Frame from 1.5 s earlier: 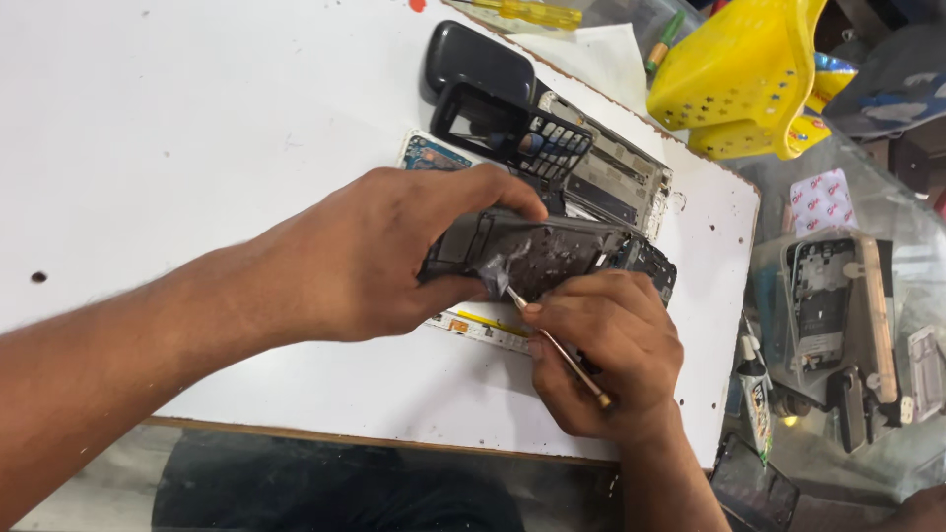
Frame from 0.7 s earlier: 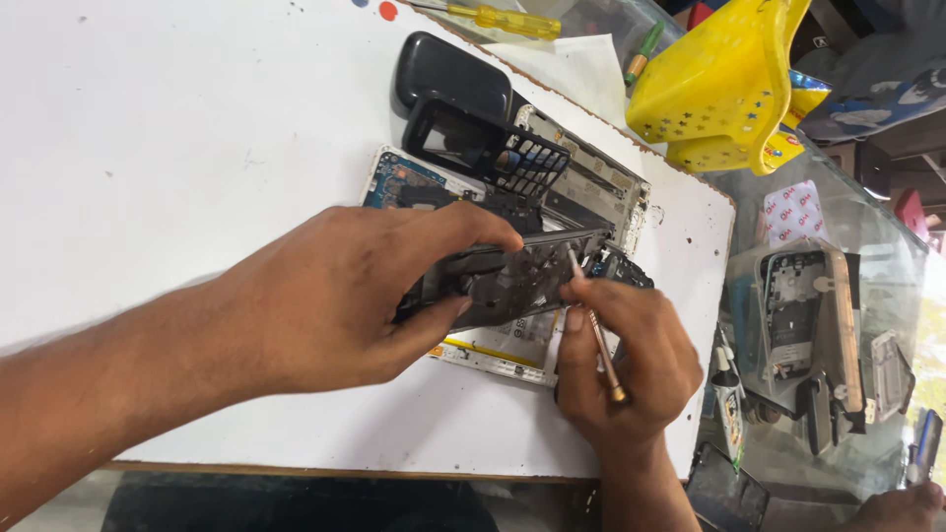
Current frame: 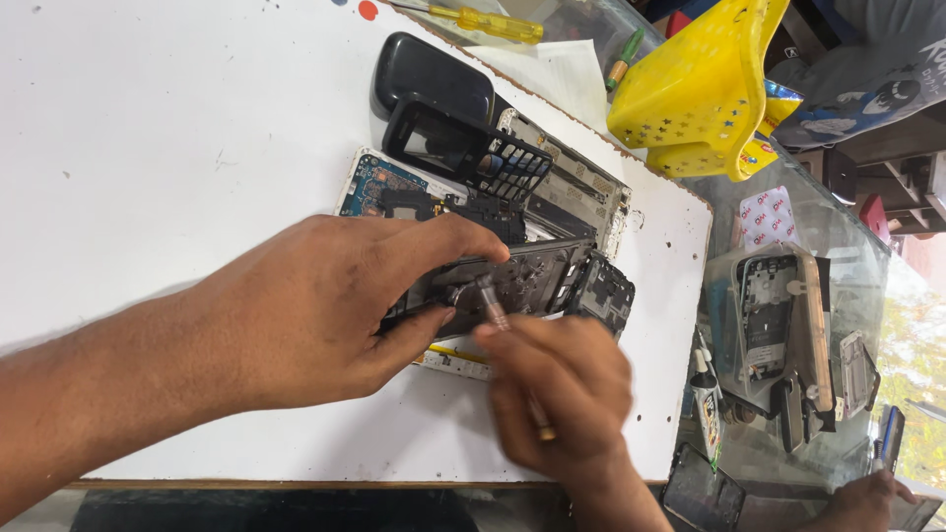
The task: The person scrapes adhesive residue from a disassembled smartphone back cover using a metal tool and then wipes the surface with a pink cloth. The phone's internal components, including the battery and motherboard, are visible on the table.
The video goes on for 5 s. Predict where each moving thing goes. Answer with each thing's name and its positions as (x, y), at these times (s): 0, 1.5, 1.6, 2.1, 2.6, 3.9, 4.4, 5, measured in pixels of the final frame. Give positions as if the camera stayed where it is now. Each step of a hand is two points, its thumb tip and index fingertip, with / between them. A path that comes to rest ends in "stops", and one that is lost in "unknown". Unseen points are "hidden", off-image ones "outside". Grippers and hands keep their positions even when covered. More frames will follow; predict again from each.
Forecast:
copper-coloured metal scraping tool: (513, 355) (511, 361) (563, 325) (532, 339) (499, 367) (562, 357) (538, 376) (552, 361)
left hand: (454, 323)/(497, 245) (440, 317)/(486, 234) (439, 318)/(484, 236) (444, 319)/(487, 233) (442, 316)/(484, 233) (439, 326)/(480, 236) (439, 322)/(479, 237) (437, 302)/(480, 232)
right hand: (521, 345)/(514, 332) (512, 334)/(524, 329) (525, 323)/(535, 316) (510, 331)/(520, 324) (510, 336)/(521, 333) (533, 347)/(538, 340) (538, 352)/(535, 343) (524, 329)/(529, 327)

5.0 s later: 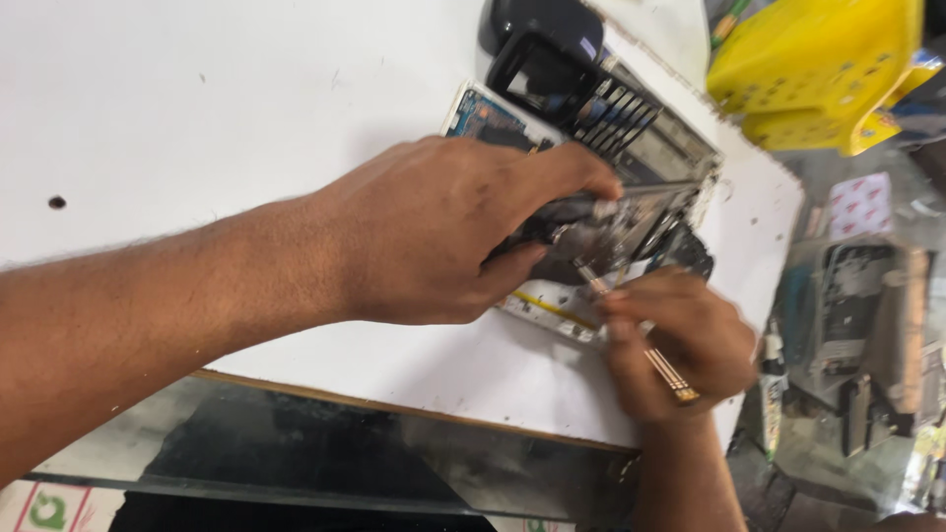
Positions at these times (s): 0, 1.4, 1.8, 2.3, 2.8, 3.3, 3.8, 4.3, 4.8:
dark smartphone back cover with adhesive film: (591, 233) (537, 186) (554, 197) (673, 283) (666, 292) (662, 286) (664, 285) (666, 297) (664, 295)
copper-coloured metal scraping tool: (639, 337) (623, 234) (669, 268) (722, 375) (745, 409) (708, 407) (768, 384) (796, 404) (779, 404)
left hand: (533, 256)/(596, 188) (510, 196)/(566, 141) (528, 201)/(619, 131) (656, 283)/(757, 215) (637, 272)/(718, 254) (642, 273)/(722, 261) (637, 263)/(729, 257) (628, 272)/(737, 276) (628, 274)/(738, 274)
right hand: (611, 301)/(618, 298) (608, 223)/(601, 198) (663, 246)/(651, 221) (738, 355)/(721, 324) (733, 366)/(719, 342) (685, 373)/(695, 363) (720, 347)/(739, 336) (733, 359)/(757, 351) (717, 361)/(741, 357)

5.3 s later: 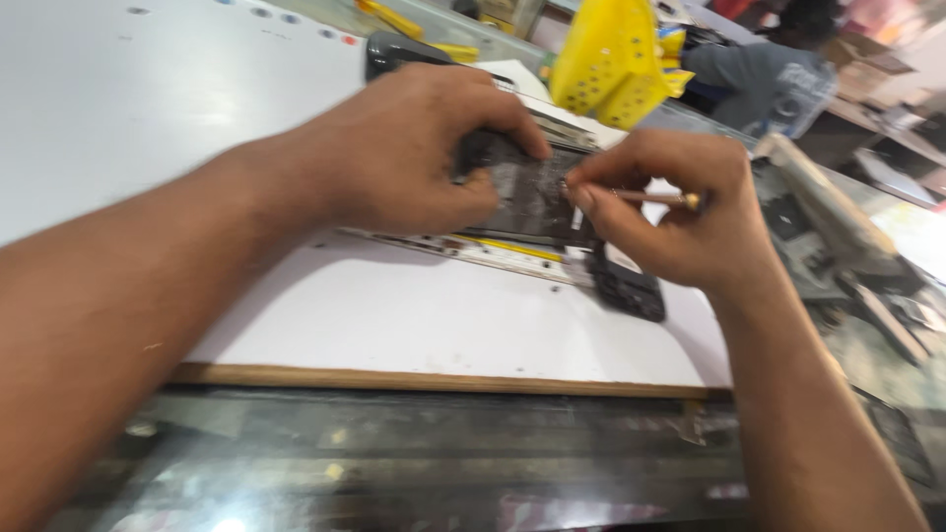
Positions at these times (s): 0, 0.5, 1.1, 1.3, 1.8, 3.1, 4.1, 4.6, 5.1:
dark smartphone back cover with adhesive film: (514, 192) (515, 190) (509, 189) (508, 187) (504, 181) (509, 187) (508, 188) (524, 162) (526, 177)
copper-coloured metal scraping tool: (633, 195) (617, 211) (620, 177) (607, 210) (606, 218) (624, 211) (632, 207) (638, 191) (645, 174)
left hand: (482, 188)/(536, 149) (478, 181)/(532, 143) (477, 176)/(530, 143) (479, 180)/(533, 141) (475, 179)/(528, 139) (473, 181)/(532, 146) (471, 177)/(529, 145) (445, 188)/(472, 157) (452, 171)/(448, 171)
right hand: (584, 201)/(578, 190) (573, 213)/(565, 195) (570, 188)/(561, 165) (567, 214)/(557, 192) (576, 217)/(562, 206) (584, 219)/(574, 205) (581, 223)/(572, 215) (583, 193)/(574, 186) (585, 175)/(576, 177)

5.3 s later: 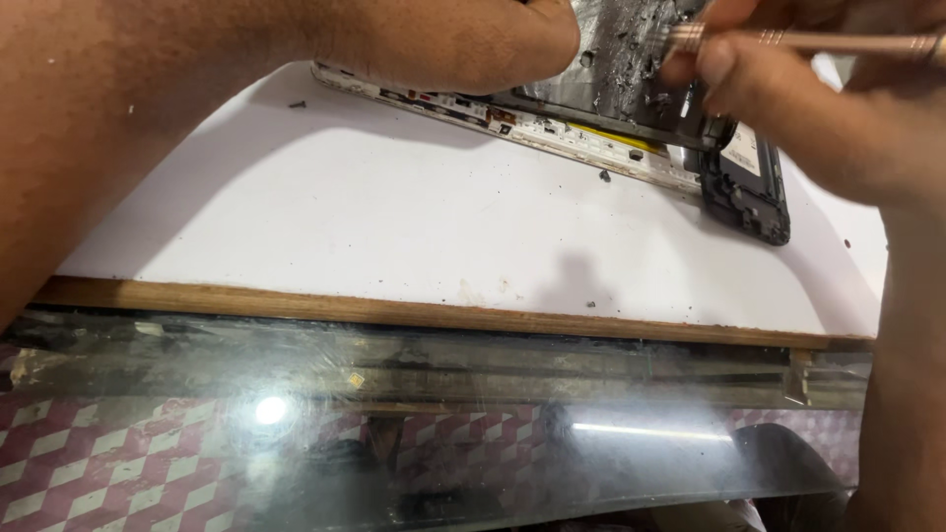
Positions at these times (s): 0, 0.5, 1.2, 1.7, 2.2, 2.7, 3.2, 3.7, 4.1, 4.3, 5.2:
dark smartphone back cover with adhesive film: (606, 62) (601, 59) (591, 88) (593, 84) (599, 88) (599, 87) (598, 86) (599, 89) (603, 82) (599, 86) (620, 104)
copper-coloured metal scraping tool: (806, 40) (804, 56) (742, 118) (727, 116) (753, 127) (801, 108) (757, 154) (777, 133) (819, 113) (775, 140) (820, 86)
left hand: (530, 43)/(509, 62) (565, 52)/outside (545, 66)/(622, 24) (556, 64)/(633, 27) (546, 64)/(632, 28) (545, 61)/(632, 24) (551, 62)/(637, 23) (537, 72)/(620, 34) (542, 71)/(627, 32) (545, 66)/(629, 28) (570, 87)/(653, 38)
right hand: (670, 34)/(667, 37) (713, 81)/(725, 52) (666, 143)/(660, 107) (678, 130)/(667, 97) (671, 158)/(660, 136) (684, 146)/(667, 125) (669, 162)/(652, 145) (674, 139)/(652, 116) (704, 129)/(676, 113) (699, 156)/(678, 125) (692, 97)/(678, 65)

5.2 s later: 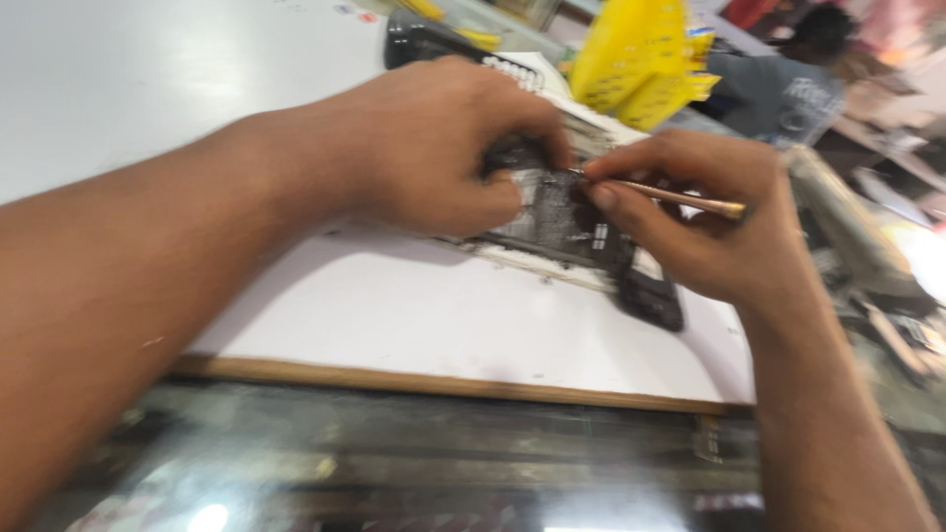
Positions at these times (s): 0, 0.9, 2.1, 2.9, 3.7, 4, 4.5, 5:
dark smartphone back cover with adhesive film: (535, 204) (513, 187) (522, 193) (533, 197) (537, 221) (525, 215) (522, 216) (536, 233)
copper-coloured metal scraping tool: (662, 194) (678, 194) (602, 236) hidden (633, 474) (596, 488) (590, 461) (746, 443)
white wooden work board: (325, 254) (325, 254) (325, 254) (325, 254) (175, 154) (169, 132) (219, 137) (236, 147)
left hand: (499, 194)/(554, 159) (470, 183)/(521, 154) (483, 193)/(543, 127) (471, 170)/(530, 117) (496, 197)/(548, 140) (487, 194)/(545, 140) (479, 200)/(519, 152) (486, 215)/(550, 151)
right hand: (584, 199)/(573, 177) (618, 194)/(601, 181) (573, 247)/(554, 223) (540, 529)/(532, 528) (583, 481)/(526, 421) (575, 497)/(509, 432) (594, 473)/(513, 409) (685, 452)/(614, 367)

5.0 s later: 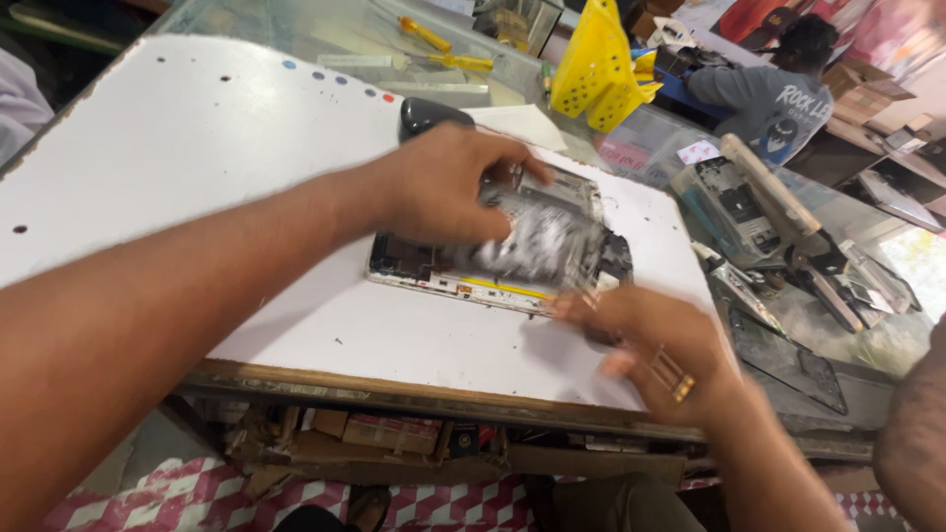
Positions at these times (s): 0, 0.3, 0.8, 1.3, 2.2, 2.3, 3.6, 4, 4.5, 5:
dark smartphone back cover with adhesive film: (525, 229) (517, 218) (533, 202) (535, 208) (537, 212) (539, 213) (526, 196) (531, 197) (525, 186) (521, 184)
copper-coloured metal scraping tool: (639, 346) (611, 172) (601, 209) (612, 214) (610, 218) (623, 204) (607, 223) (632, 206) (609, 184) (600, 219)
left hand: (491, 217)/(535, 176) (502, 208)/(537, 161) (507, 189)/(540, 166) (510, 188)/(541, 182) (516, 181)/(549, 180) (515, 182)/(547, 180) (500, 195)/(545, 162) (509, 188)/(535, 180) (510, 181)/(539, 155) (520, 192)/(538, 159)
right hand: (600, 348)/(567, 307) (622, 182)/(586, 161) (592, 210)/(582, 200) (581, 221)/(568, 204) (580, 216)/(577, 198) (580, 208)/(579, 191) (576, 218)/(571, 204) (594, 214)/(585, 199) (582, 204)/(578, 179) (572, 209)/(557, 194)

